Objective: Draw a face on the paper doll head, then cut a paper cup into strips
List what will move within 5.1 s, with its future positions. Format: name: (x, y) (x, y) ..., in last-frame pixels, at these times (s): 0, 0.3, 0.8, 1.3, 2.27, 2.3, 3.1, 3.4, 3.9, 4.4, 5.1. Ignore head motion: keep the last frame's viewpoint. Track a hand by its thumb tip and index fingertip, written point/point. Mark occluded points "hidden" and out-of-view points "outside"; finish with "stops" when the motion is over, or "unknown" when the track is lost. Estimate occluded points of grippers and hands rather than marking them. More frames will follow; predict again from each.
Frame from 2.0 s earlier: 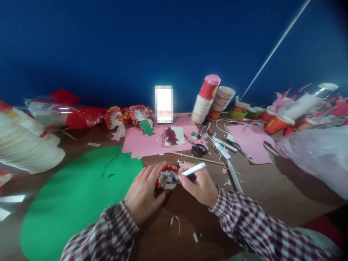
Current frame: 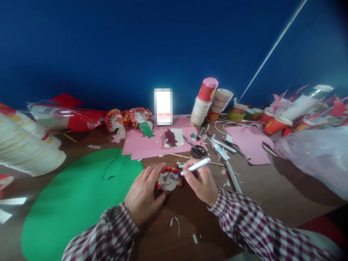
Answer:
white marker pen: (196, 166) (196, 165) (196, 164) (196, 164) (196, 165) (196, 165) (197, 168) (189, 173) stops
right hand: (185, 170)/(185, 173) (185, 169)/(185, 173) (186, 169)/(186, 172) (185, 169)/(185, 172) (184, 169)/(185, 173) (184, 170)/(185, 173) (184, 172)/(184, 174) (178, 176)/(177, 177) stops

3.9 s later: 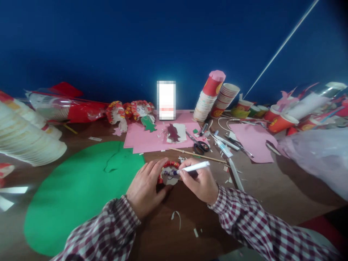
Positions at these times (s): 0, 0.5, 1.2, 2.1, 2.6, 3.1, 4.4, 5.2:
white marker pen: (193, 167) (191, 168) (191, 168) (193, 166) (190, 170) (192, 169) (206, 157) (194, 164)
right hand: (181, 171)/(179, 171) (180, 171)/(179, 172) (180, 171)/(179, 171) (181, 170)/(180, 170) (178, 174)/(176, 172) (180, 171)/(179, 171) (195, 159)/(194, 162) (182, 170)/(181, 173)

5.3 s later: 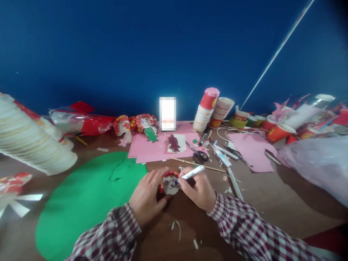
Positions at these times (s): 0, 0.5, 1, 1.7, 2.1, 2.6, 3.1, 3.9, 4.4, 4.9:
paper doll head with red frilled hair: (170, 183) (170, 183) (171, 183) (170, 183) (170, 183) (171, 183) (172, 184) (172, 187) (167, 183) (160, 180)
white marker pen: (191, 173) (190, 174) (190, 173) (190, 173) (190, 173) (194, 168) (198, 163) (200, 164) (197, 162) (184, 172)
left hand: (167, 193)/(170, 169) (168, 193)/(170, 170) (167, 193)/(170, 169) (167, 193)/(169, 170) (167, 193)/(170, 169) (168, 194)/(170, 169) (168, 193)/(169, 168) (167, 192)/(169, 167) (163, 185)/(160, 163) (157, 171)/(151, 158)
right hand: (181, 180)/(180, 181) (180, 179)/(179, 180) (181, 179)/(180, 180) (181, 179)/(179, 180) (181, 178)/(179, 179) (183, 173)/(184, 176) (192, 162)/(192, 171) (192, 171)/(198, 148) (197, 167)/(197, 151) (176, 177)/(177, 176)

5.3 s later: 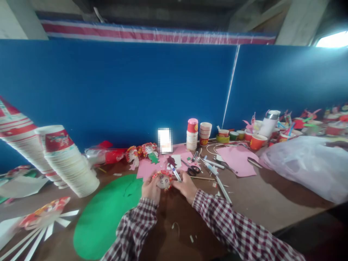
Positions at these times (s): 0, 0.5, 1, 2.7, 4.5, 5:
paper doll head with red frilled hair: (164, 181) (167, 171) (170, 163) (184, 156) (180, 159) (181, 159)
white marker pen: (176, 173) (179, 164) (186, 163) (196, 157) (193, 158) (193, 158)
dark red paper doll body cutout: (171, 161) (171, 161) hidden (170, 163) (181, 175) (181, 176)
left hand: (160, 176)/(157, 170) (164, 174)/(161, 171) (167, 169)/(164, 166) (163, 148)/(164, 146) (182, 164)/(181, 167) (184, 169)/(182, 166)
right hand: (170, 181)/(173, 173) (173, 168)/(174, 166) (175, 168)/(182, 161) (188, 158)/(192, 157) (185, 161)/(188, 159) (185, 161)/(188, 159)

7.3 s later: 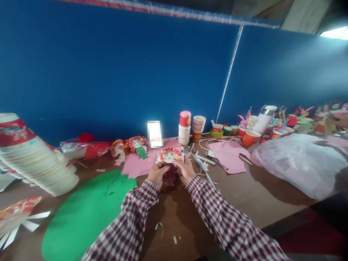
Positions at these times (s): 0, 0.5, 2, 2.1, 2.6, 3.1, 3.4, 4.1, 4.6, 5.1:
paper doll head with red frilled hair: (169, 156) (169, 156) (168, 158) (168, 158) (168, 159) (170, 157) (171, 157) (170, 157) (170, 158) (158, 161)
white marker pen: (183, 155) (182, 156) (179, 157) (178, 158) (180, 159) (181, 158) (182, 158) (183, 157) (182, 157) (173, 161)
dark red paper doll body cutout: (170, 174) (169, 175) (168, 175) (168, 175) (168, 177) (169, 177) (170, 176) (169, 176) (169, 177) (161, 179)
left hand: (172, 167)/(171, 162) (170, 162)/(168, 165) (169, 163)/(168, 160) (168, 163)/(168, 160) (168, 163)/(168, 160) (170, 164)/(168, 163) (170, 164)/(169, 165) (169, 164)/(168, 166) (169, 164)/(168, 162) (161, 166)/(160, 164)
right hand: (174, 159)/(178, 154) (173, 160)/(178, 154) (169, 163)/(171, 158) (169, 163)/(172, 158) (169, 164)/(174, 158) (170, 163)/(174, 158) (171, 162)/(176, 156) (170, 162)/(174, 157) (170, 163)/(173, 158) (167, 165)/(168, 161)

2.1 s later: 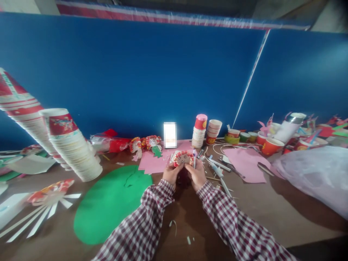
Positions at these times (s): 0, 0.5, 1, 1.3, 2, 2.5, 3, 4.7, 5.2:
paper doll head with red frilled hair: (184, 158) (184, 159) (186, 158) (187, 158) (186, 157) (186, 159) (175, 160) (129, 176) (132, 175)
white marker pen: (195, 159) (196, 160) (197, 160) (198, 160) (198, 159) (198, 159) (190, 161) (175, 177) (173, 181)
dark red paper doll body cutout: (184, 175) (183, 176) (184, 176) (185, 176) (184, 176) (184, 176) (177, 177) (132, 196) (130, 196)
left hand: (185, 163)/(184, 161) (184, 162)/(183, 160) (186, 164)/(184, 163) (186, 164)/(184, 165) (185, 164)/(183, 166) (185, 163)/(183, 162) (178, 165)/(176, 163) (131, 188)/(129, 182) (130, 185)/(128, 183)
right hand: (185, 163)/(188, 158) (185, 164)/(189, 158) (186, 163)/(189, 158) (187, 162)/(192, 157) (186, 163)/(190, 158) (186, 163)/(188, 159) (183, 165)/(184, 161) (178, 180)/(177, 177) (176, 183)/(175, 181)

